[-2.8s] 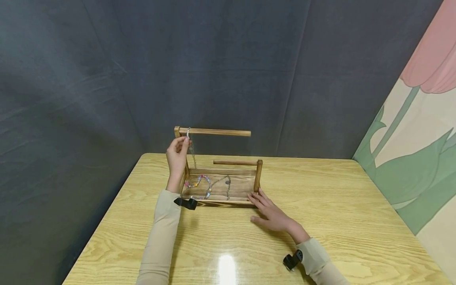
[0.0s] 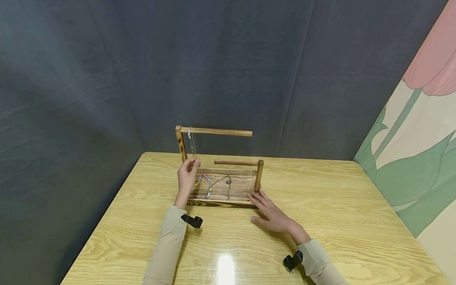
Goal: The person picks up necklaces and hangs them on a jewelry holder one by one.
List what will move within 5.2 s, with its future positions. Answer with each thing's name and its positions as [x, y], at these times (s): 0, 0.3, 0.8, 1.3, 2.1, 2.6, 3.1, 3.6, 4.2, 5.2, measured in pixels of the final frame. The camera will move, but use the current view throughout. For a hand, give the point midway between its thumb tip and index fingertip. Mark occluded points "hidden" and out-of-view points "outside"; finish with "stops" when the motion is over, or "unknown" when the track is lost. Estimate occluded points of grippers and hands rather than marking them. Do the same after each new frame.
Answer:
left hand: [203, 160] [206, 161] [211, 164] [216, 168] [224, 173] [227, 176] [231, 179] [234, 182] [236, 188] [235, 191]

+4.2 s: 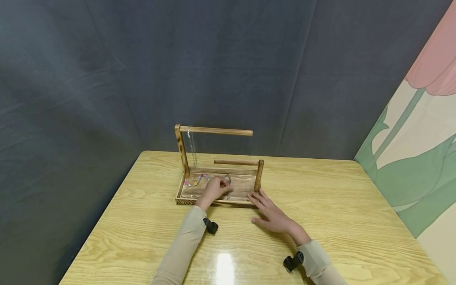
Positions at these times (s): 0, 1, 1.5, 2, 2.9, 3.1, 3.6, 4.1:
left hand: [236, 188] [235, 191] [232, 192] [233, 186] [234, 175] stops

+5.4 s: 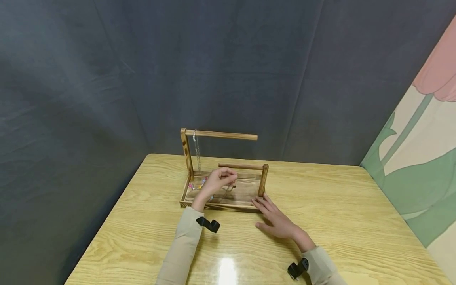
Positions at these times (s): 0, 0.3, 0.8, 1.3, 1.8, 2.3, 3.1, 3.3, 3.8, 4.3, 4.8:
dark silver chain necklace: [227, 188] [226, 188] [223, 189] [221, 188] [219, 187] [218, 188] [218, 185] [217, 184] [217, 181] [216, 179] [215, 175]
left hand: [241, 176] [240, 174] [238, 172] [235, 169] [233, 166] [232, 164] [231, 160] [230, 158] [228, 155] [225, 150] [222, 145]

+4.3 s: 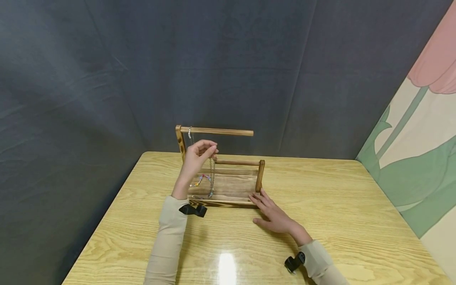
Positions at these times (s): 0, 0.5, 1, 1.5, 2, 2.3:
dark silver chain necklace: [212, 176] [211, 172] [210, 170] [211, 167] [212, 165] [213, 164]
left hand: [221, 147] [218, 142] [217, 138] [217, 135] [218, 132] [218, 131]

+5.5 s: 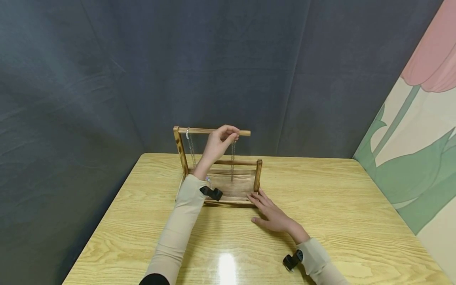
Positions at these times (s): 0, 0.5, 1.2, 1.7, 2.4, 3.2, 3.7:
dark silver chain necklace: [233, 159] [236, 160] [241, 160] [244, 160] [248, 158] [249, 156] [249, 153]
left hand: [242, 133] [245, 133] [251, 134] [254, 134] [259, 133] [260, 129] [259, 126]

